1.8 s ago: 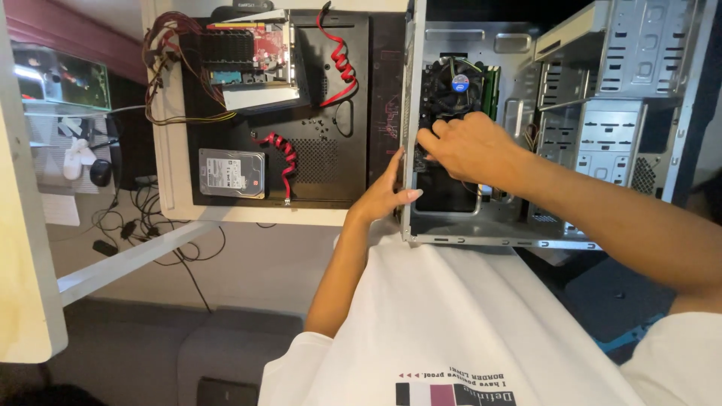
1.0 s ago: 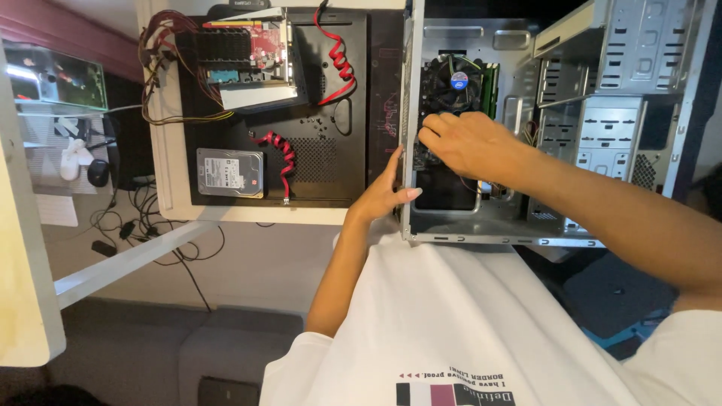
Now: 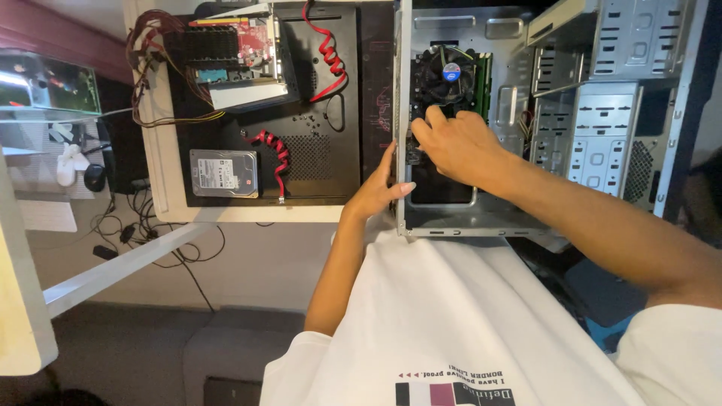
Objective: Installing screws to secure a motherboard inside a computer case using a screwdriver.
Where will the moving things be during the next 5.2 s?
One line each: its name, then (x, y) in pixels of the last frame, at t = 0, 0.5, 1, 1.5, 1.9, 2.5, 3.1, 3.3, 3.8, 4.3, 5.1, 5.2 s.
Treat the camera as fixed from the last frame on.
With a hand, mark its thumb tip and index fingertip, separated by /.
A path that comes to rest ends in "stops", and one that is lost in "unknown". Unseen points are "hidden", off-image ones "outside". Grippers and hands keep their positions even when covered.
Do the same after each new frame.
right hand: (426, 143)/(432, 135) (425, 140)/(433, 133) (424, 140)/(435, 132) (451, 144)/(467, 129) (437, 164)/(452, 149) (435, 164)/(443, 153) (426, 163)/(436, 150) (427, 162)/(435, 150) (428, 168)/(437, 153) (423, 174)/(433, 158) (428, 169)/(439, 156) (432, 167)/(438, 155)

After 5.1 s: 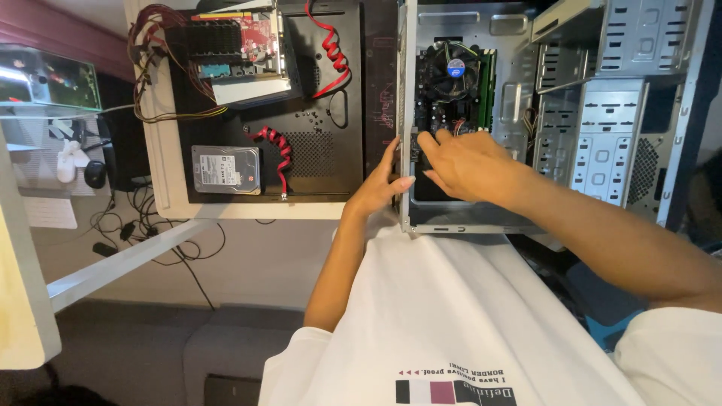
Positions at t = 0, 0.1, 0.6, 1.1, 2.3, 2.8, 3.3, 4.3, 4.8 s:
black-handled screwdriver: hidden hidden (429, 152) hidden hidden (496, 128) (537, 137) (518, 159) (524, 172)
left hand: (417, 177)/(402, 136) (417, 176)/(401, 135) (417, 177)/(402, 136) (417, 177)/(402, 136) (417, 178)/(401, 137) (377, 151)/(389, 139) (373, 154)/(391, 140) (379, 158)/(395, 142) (379, 158)/(394, 143)
right hand: (431, 164)/(441, 151) (434, 162)/(441, 149) (432, 163)/(448, 149) (435, 163)/(444, 147) (429, 165)/(435, 145) (494, 136)/(508, 121) (543, 145)/(563, 126) (526, 162)/(543, 147) (529, 175)/(546, 163)

